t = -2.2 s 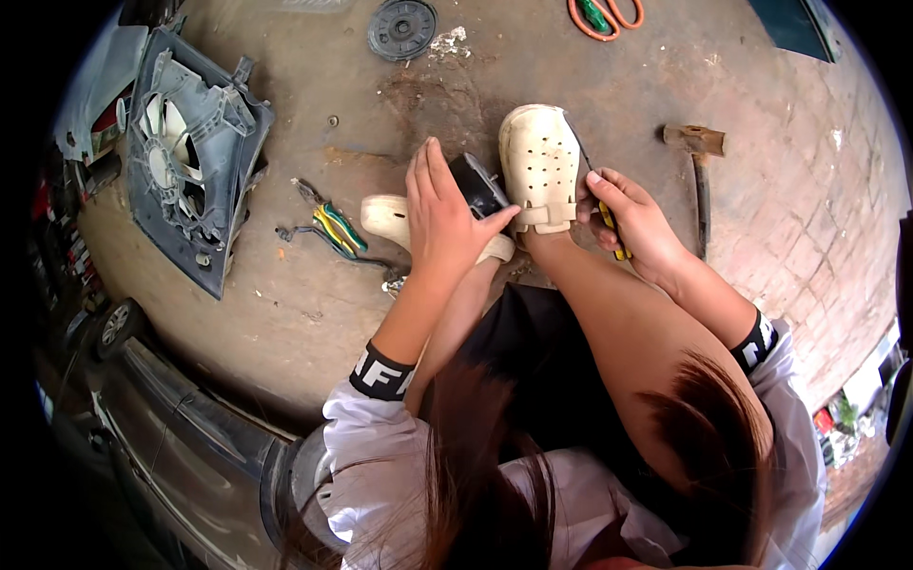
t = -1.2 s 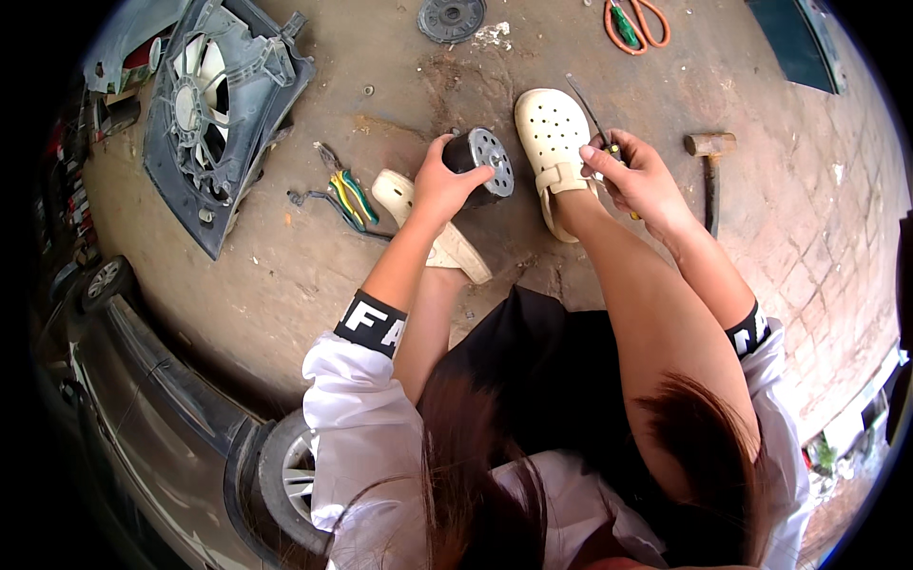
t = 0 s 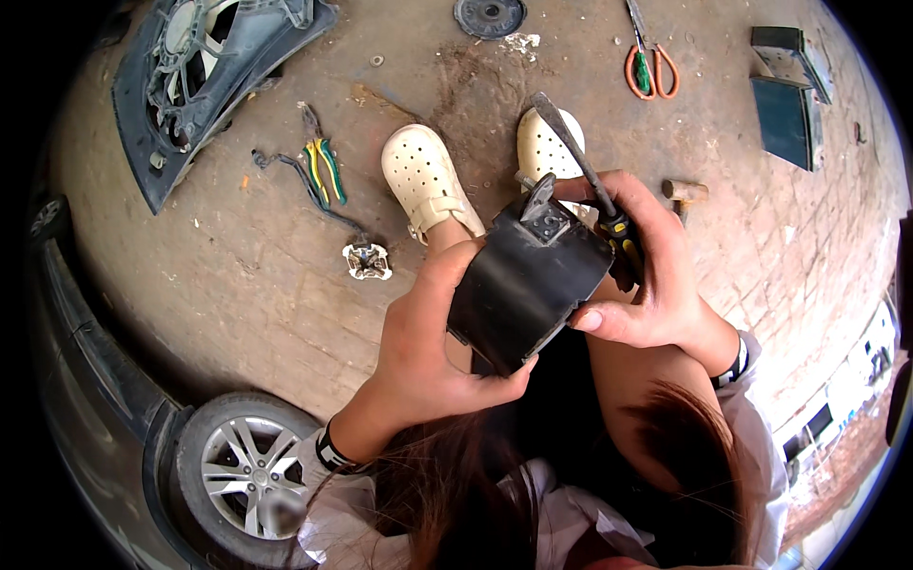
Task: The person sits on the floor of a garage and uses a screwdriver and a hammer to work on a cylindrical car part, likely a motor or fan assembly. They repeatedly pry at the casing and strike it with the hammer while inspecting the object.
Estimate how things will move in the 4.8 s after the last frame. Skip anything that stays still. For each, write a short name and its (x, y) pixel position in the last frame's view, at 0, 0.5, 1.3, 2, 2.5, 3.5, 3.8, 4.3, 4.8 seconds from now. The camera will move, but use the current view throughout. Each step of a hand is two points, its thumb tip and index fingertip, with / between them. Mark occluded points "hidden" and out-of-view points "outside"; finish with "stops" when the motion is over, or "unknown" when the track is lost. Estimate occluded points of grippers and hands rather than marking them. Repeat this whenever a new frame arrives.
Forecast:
black cylindrical fan motor: (531, 282) (517, 277) (485, 261) (489, 257) (491, 257) (451, 239) (454, 233) (460, 238) (468, 170)
yellow and black flathead screwdriver: (602, 199) (607, 194) (562, 201) (565, 203) (564, 203) (583, 225) (569, 204) (586, 186) (572, 204)
left hand: (525, 364)/(484, 244) (509, 360)/(468, 238) (466, 337)/(430, 211) (477, 337)/(434, 211) (485, 338)/(437, 213) (448, 293)/(400, 209) (441, 282)/(406, 205) (444, 283)/(411, 206) (489, 199)/(439, 149)
right hand: (565, 323)/(571, 197) (580, 290)/(562, 199) (548, 280)/(530, 208) (572, 243)/(531, 209) (575, 245)/(527, 209) (589, 238)/(577, 212) (591, 222)/(574, 186) (593, 208)/(591, 213) (575, 214)/(577, 216)

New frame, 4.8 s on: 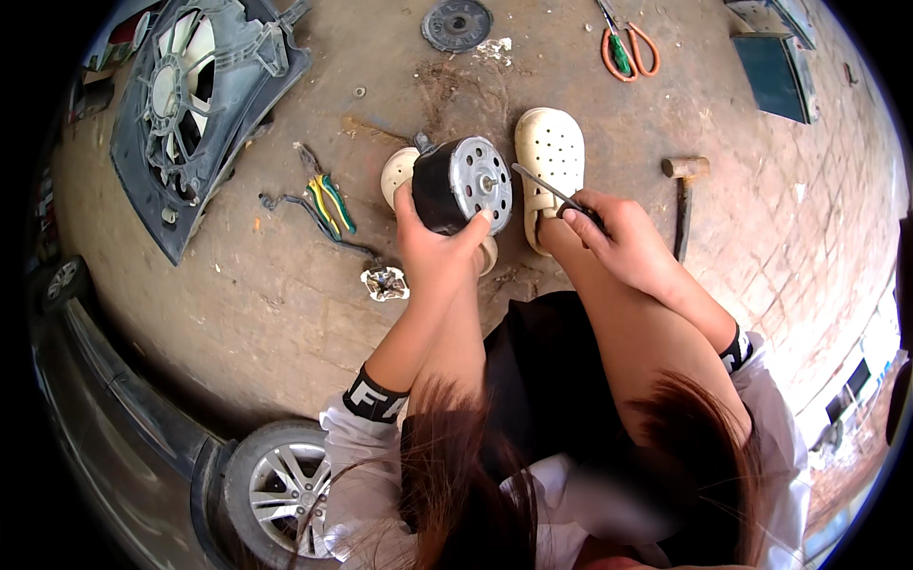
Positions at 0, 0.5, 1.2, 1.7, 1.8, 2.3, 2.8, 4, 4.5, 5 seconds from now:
black cylindrical fan motor: (461, 187) (472, 163) (503, 165) (482, 183) stops
yellow and black flathead screwdriver: (568, 204) (538, 196) (557, 179) (534, 222) (530, 222) (540, 198) (510, 172) (523, 184) (519, 174) (531, 180)
left hand: (485, 212)/(431, 171) (502, 187)/(451, 161) (482, 129)/(451, 129) (461, 202)/(457, 160) (458, 202)/(455, 160) (460, 201)/(459, 162) (467, 203)/(463, 169) (478, 223)/(473, 178) (472, 213)/(466, 168) (470, 209)/(466, 165)
right hand: (572, 214)/(576, 214) (534, 205)/(537, 201) (559, 207)/(565, 204) (551, 249)/(555, 234) (549, 245)/(553, 230) (556, 219)/(551, 205) (533, 198)/(522, 182) (535, 197)/(527, 185) (526, 181)/(524, 185) (538, 199)/(530, 181)

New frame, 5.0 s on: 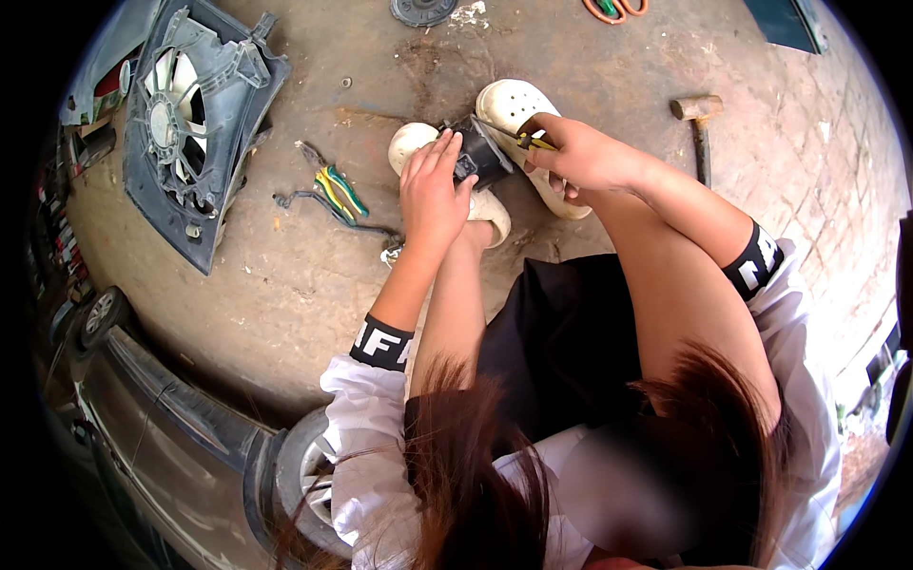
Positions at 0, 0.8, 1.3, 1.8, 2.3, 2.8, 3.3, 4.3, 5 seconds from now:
yellow and black flathead screwdriver: (525, 140) (511, 138) (503, 134) (495, 121) (488, 122) (511, 117) (504, 115) (510, 116) (482, 112)
rusty hammer: (699, 121) (699, 121) (699, 124) (699, 120) (704, 109) (726, 137) (803, 228) (634, 139) (779, 224)
left hand: (470, 177)/(458, 134) (557, 164)/(563, 135) (543, 156)/(549, 128) (547, 139)/(547, 115) (544, 130)/(538, 104) (553, 132)/(551, 108) (550, 133)/(543, 105) (538, 125)/(531, 100) (496, 115)/(478, 100)
right hand: (533, 157)/(526, 140) (649, 128)/(638, 129) (694, 181)/(709, 180) (702, 184)/(714, 182) (713, 161)/(725, 183) (689, 186)/(704, 195) (693, 190)/(711, 200) (646, 173)/(659, 174) (675, 177)/(692, 187)

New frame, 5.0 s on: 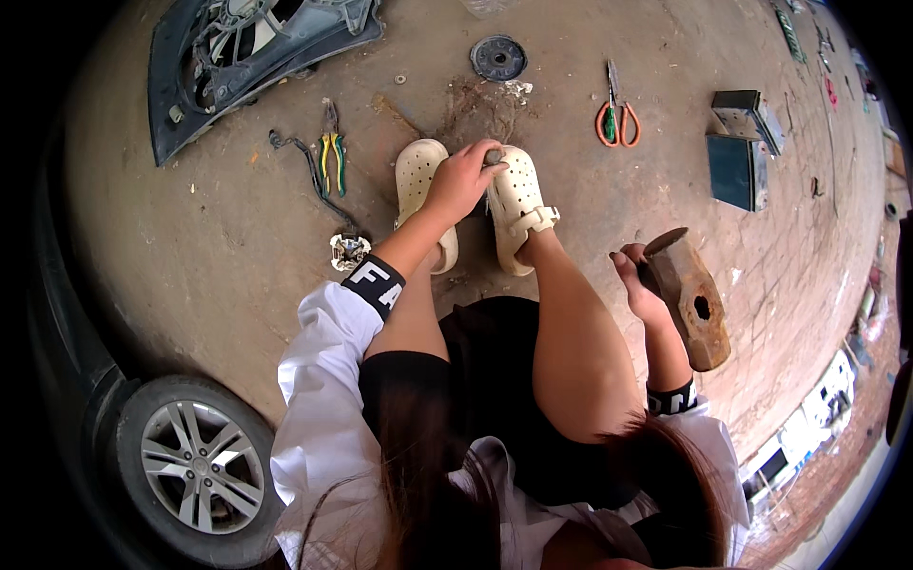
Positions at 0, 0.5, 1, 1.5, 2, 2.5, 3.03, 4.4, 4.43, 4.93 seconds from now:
yellow and black flathead screwdriver: (492, 157) (451, 145) (507, 185) (520, 188) (520, 195) (515, 174) hidden hidden hidden (463, 100)
rusty hammer: (685, 296) (654, 259) (668, 246) (654, 247) (656, 243) (648, 237) (636, 230) (633, 222) stops
left hand: (501, 165)/(494, 148) (471, 145)/(467, 130) (526, 211)/(536, 202) (526, 197)/(533, 190) (532, 205)/(536, 199) (506, 169)/(513, 155) (466, 155)/(446, 146) (474, 148)/(450, 148) (474, 144)/(449, 143) (477, 94)/(473, 87)
right hand: (614, 253)/(623, 265) (595, 262)/(605, 287) (598, 266)/(609, 290) (594, 266)/(603, 285) stops

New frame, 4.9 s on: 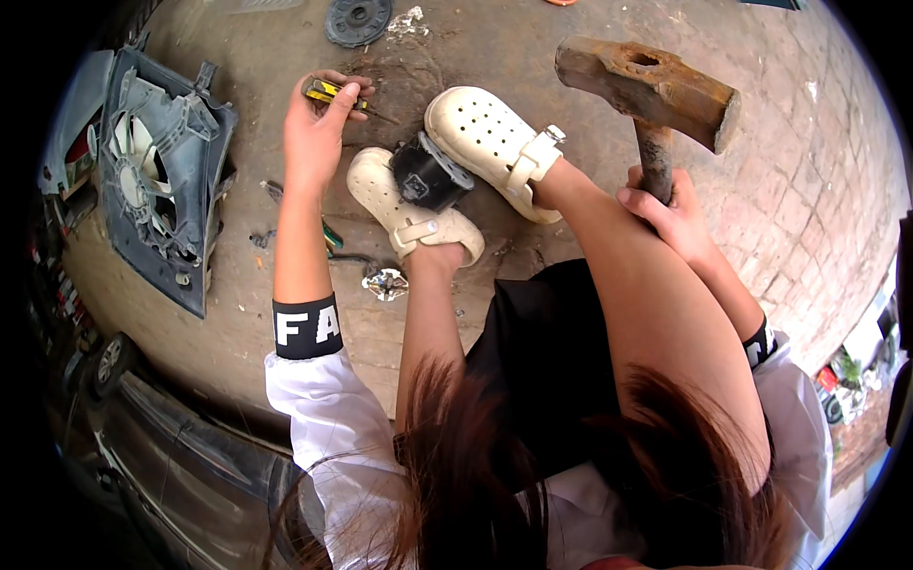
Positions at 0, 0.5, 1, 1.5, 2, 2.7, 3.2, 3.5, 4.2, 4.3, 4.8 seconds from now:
black cylindrical fan motor: (429, 172) (429, 172) (429, 172) (429, 172) (424, 171) (447, 152) (346, 261) (337, 534) outside outside outside
yellow and black flathead screwdriver: (347, 101) (380, 93) (360, 88) (475, 192) (570, 146) (557, 147) (535, 163) outside outside outside outside
rusty hammer: (649, 104) (645, 101) (628, 88) (576, 66) (565, 69) (565, 69) (565, 69) hidden hidden hidden hidden
left hand: (353, 84)/(347, 78) (396, 78)/(386, 70) (381, 81)/(367, 73) (470, 215)/(495, 184) (474, 186)/(393, 167) (466, 154)/(414, 158) (370, 324)/(296, 269) outside/(302, 551) outside outside outside
right hand: (621, 195)/(647, 213) (620, 196)/(645, 211) (615, 179)/(638, 200) (619, 132)/(630, 116) (556, 108)/(558, 143) (531, 121)/(534, 148) (485, 181)/(508, 180) outside outside outside outside

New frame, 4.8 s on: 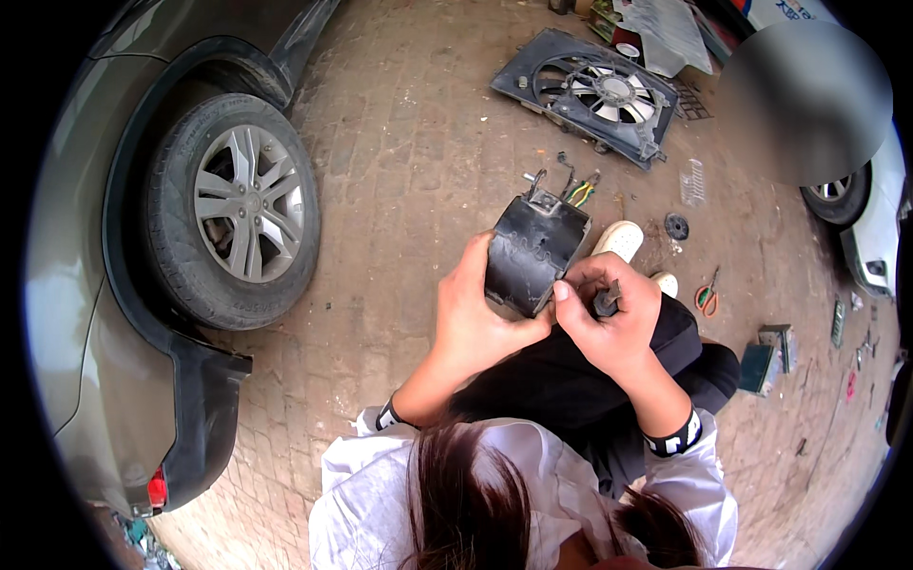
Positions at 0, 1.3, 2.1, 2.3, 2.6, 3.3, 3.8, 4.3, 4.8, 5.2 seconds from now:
black cylindrical fan motor: (536, 254) (552, 258) (551, 256) (558, 259) (573, 265) (588, 274) (591, 272) (591, 274) (594, 275) (605, 283)
yellow and black flathead screwdriver: (608, 299) (617, 297) (642, 274) (598, 303) (587, 322) (585, 359) (592, 358) (593, 359) (658, 258) (673, 255)
left hand: (554, 301)/(513, 242) (549, 306)/(529, 243) (558, 301)/(532, 239) (559, 304)/(537, 238) (569, 314)/(544, 228) (558, 285)/(548, 205) (535, 289)/(547, 209) (543, 293)/(543, 214) (558, 318)/(558, 218) (581, 328)/(570, 211)
right hand: (556, 288)/(573, 283) (577, 292)/(594, 291) (596, 260)/(611, 244) (596, 271)/(582, 255) (608, 278)/(582, 265) (616, 302)/(600, 270) (606, 312)/(621, 268) (619, 311)/(614, 275) (621, 322)/(606, 256) (626, 329)/(611, 251)

